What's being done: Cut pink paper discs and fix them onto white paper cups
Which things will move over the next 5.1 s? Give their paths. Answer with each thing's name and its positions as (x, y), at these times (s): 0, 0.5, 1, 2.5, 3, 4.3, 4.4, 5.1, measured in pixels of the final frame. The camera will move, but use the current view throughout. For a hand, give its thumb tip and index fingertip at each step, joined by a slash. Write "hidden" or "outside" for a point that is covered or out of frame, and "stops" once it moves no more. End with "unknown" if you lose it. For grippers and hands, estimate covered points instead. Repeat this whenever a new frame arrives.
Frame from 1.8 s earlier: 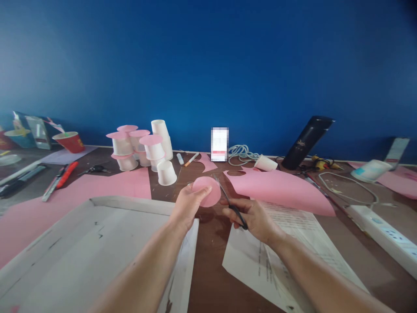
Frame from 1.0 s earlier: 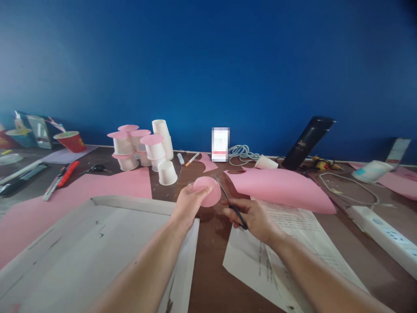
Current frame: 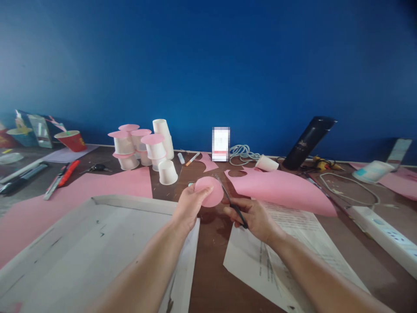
pink paper disc: (209, 191) (209, 191) (210, 192) (211, 198) (210, 202) stops
left hand: (214, 185)/(214, 185) (214, 186)/(213, 186) (214, 187)/(213, 187) (217, 186)/(216, 186) (219, 191)/(218, 193) stops
right hand: (224, 209)/(220, 205) (224, 209)/(221, 204) (224, 209)/(220, 206) (228, 212)/(224, 215) (229, 212)/(226, 217) stops

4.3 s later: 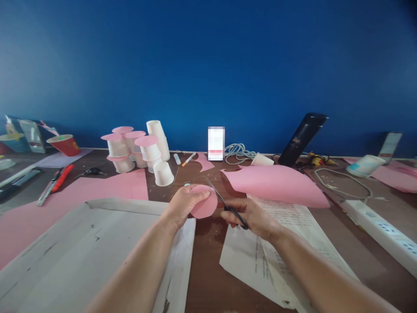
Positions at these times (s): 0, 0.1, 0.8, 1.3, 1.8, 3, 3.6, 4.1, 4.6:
pink paper disc: (203, 201) (203, 201) (203, 201) (203, 201) (203, 201) (200, 188) (198, 189) (203, 193) (205, 196)
left hand: (212, 191)/(211, 190) (211, 191)/(211, 190) (212, 190)/(211, 189) (211, 190)/(210, 190) (211, 190)/(210, 190) (201, 181)/(201, 179) (202, 183)/(202, 179) (205, 182)/(207, 182) (209, 185)/(211, 188)
right hand: (221, 213)/(219, 219) (222, 213)/(219, 219) (221, 214)/(221, 219) (222, 215)/(220, 218) (220, 214)/(217, 215) (220, 205)/(219, 206) (220, 206)/(218, 206) (221, 207)/(217, 208) (223, 209)/(219, 211)

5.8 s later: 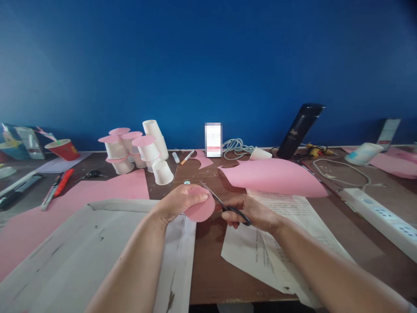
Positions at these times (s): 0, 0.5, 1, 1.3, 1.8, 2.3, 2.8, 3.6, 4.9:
pink paper disc: (199, 203) (199, 203) (199, 203) (200, 203) (200, 202) (200, 188) (198, 184) (192, 176) (188, 171)
black-handled scissors: (225, 207) (225, 206) (225, 206) (224, 206) (225, 206) (227, 196) stops
left hand: (210, 195)/(210, 197) (210, 194)/(210, 196) (209, 193)/(209, 196) (209, 193)/(209, 197) (209, 193)/(210, 197) (202, 181)/(206, 181) (198, 180)/(199, 176) (191, 174)/(190, 174) (187, 171)/(186, 169)
right hand: (222, 215)/(228, 222) (222, 214)/(226, 222) (222, 213)/(226, 221) (221, 213)/(225, 221) (221, 212)/(223, 220) (221, 199)/(217, 200) (221, 198)/(218, 200) (221, 192)/(217, 196) (220, 197)/(218, 199)

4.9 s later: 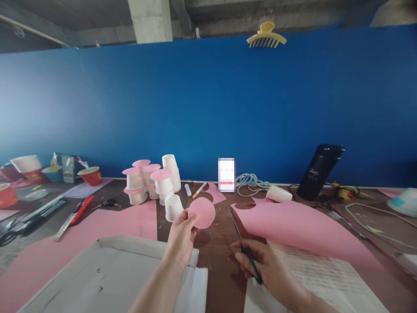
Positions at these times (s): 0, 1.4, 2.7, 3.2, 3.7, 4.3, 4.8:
pink paper disc: (201, 213) (209, 218) (216, 222) stops
black-handled scissors: (243, 248) (236, 262) stops
left hand: (201, 213)/(199, 210) (208, 215)/(206, 213) (214, 218)/(211, 219) (215, 219)/(212, 219) (214, 218)/(211, 219) stops
right hand: (236, 251)/(233, 250) (228, 275)/(223, 270) (227, 271)/(223, 261) (226, 268)/(223, 263) (227, 269)/(222, 264) (227, 271)/(225, 270) (227, 273)/(225, 267)

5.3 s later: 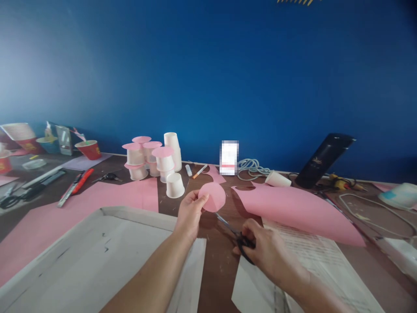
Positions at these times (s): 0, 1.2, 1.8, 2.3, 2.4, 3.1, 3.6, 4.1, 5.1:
pink paper disc: (212, 197) (228, 212) (231, 220) (236, 224) (235, 225) (231, 226) (229, 223) stops
black-handled scissors: (237, 236) (231, 253) stops
small light blue tape roll: hidden (198, 201) (198, 201) (198, 201) (198, 201) (198, 201) (198, 201) (198, 201) (233, 214)
left hand: (208, 193)/(207, 193) (227, 208)/(225, 203) (221, 224)/(232, 204) (230, 230)/(234, 228) (229, 233)/(234, 231) (234, 233)/(232, 221) (217, 207)/(216, 204) (200, 200)/(198, 199) (233, 218)/(235, 209)
right hand: (240, 247)/(246, 239) (238, 218)/(235, 217) (237, 222)/(234, 216) (235, 221)/(234, 220) (235, 219)/(234, 220) (242, 221)/(237, 219) (234, 214)/(230, 211) (236, 213)/(229, 211) (234, 213)/(233, 214)

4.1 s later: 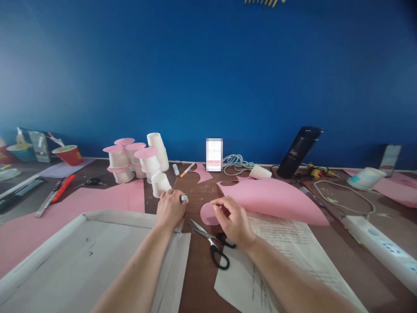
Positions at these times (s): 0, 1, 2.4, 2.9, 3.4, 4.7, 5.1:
pink paper disc: (211, 214) (211, 214) (211, 214) (211, 214) (213, 214) (213, 210) (214, 206)
small light blue tape roll: (184, 198) (215, 207) (213, 213) (189, 205) stops
left hand: (186, 197)/(184, 196) (214, 211)/(217, 202) (214, 213)/(214, 208) (193, 205)/(190, 198) (215, 226)/(211, 216) (216, 225)/(213, 215) (214, 214)/(211, 217)
right hand: (217, 205)/(211, 205) (215, 206)/(215, 207) (213, 211)/(213, 215) (227, 195)/(226, 208) (225, 192)/(225, 206) (225, 194)/(222, 204) (226, 193)/(222, 203)

